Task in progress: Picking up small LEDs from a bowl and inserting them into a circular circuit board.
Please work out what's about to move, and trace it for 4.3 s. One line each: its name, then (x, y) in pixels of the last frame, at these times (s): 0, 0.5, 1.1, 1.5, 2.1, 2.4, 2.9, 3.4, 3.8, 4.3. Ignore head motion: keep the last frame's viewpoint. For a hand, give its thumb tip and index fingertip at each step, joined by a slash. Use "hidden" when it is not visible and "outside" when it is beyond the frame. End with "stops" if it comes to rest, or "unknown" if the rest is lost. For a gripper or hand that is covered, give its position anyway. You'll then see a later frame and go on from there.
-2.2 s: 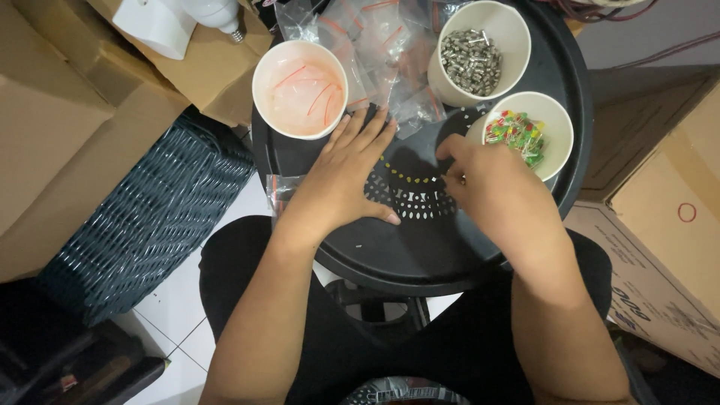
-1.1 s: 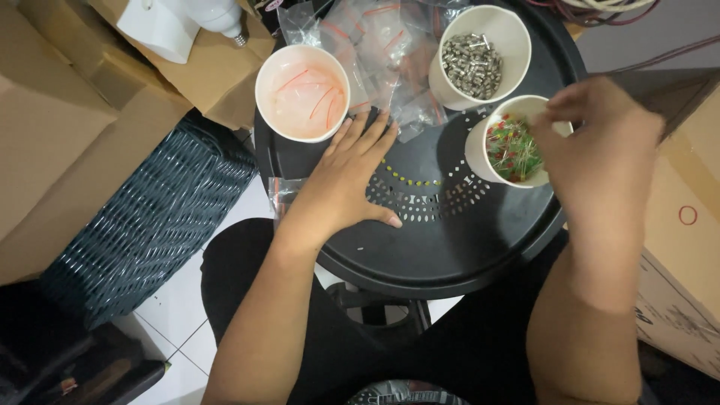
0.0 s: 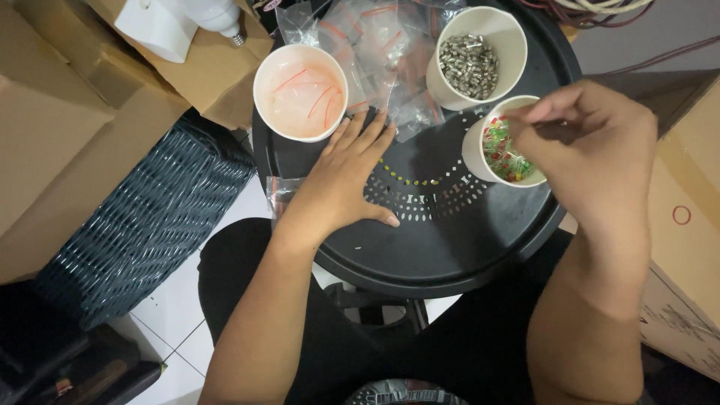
small yellow LED: (506, 118) (452, 175) (448, 175) (441, 179) stops
right hand: (511, 118)/(526, 123) (472, 185)/(452, 168) (470, 181)/(453, 168) (453, 172)/(447, 164) (504, 115)/(499, 118) (535, 123)/(511, 113) (552, 118)/(549, 138) (523, 134)/(537, 148) (507, 141)/(523, 144) (534, 121)/(536, 122)

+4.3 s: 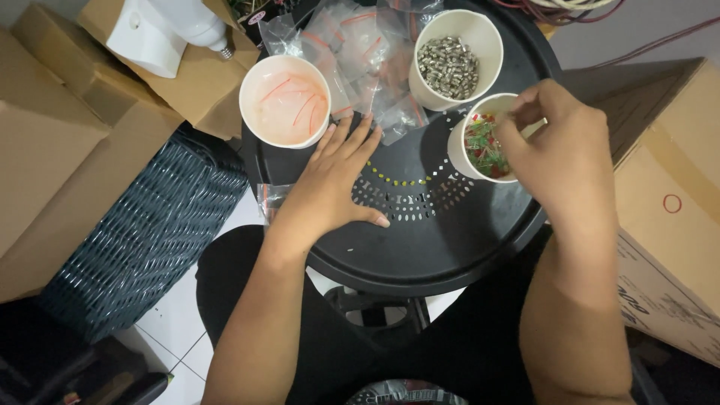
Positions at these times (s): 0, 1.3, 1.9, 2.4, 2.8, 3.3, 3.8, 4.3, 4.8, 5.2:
small yellow LED: (505, 117) (434, 165) (440, 169) (442, 169) (434, 174) (438, 171) (436, 174) (504, 127) (498, 111) (508, 118)
right hand: (510, 118)/(512, 119) (442, 169)/(436, 157) (451, 174)/(445, 169) (448, 183)/(443, 167) (435, 178)/(444, 172) (448, 179)/(444, 164) (446, 174)/(450, 178) (522, 126)/(517, 127) (503, 110)/(501, 107) (532, 114)/(518, 120)

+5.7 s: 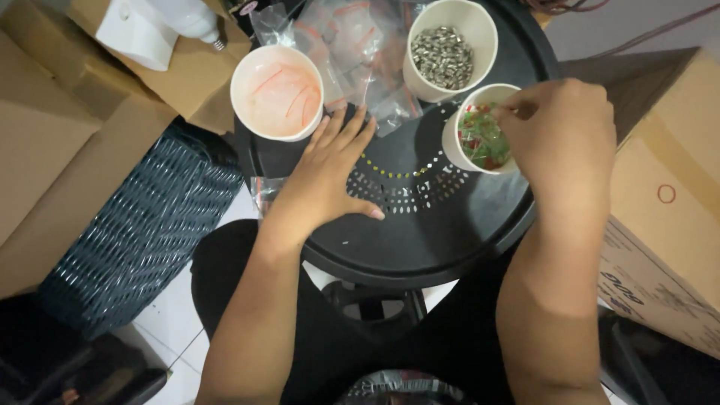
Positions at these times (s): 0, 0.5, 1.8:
small yellow LED: (498, 110) (433, 166) (432, 164)
right hand: (507, 112)/(503, 112) (448, 173)/(436, 172) (451, 171)/(443, 162)

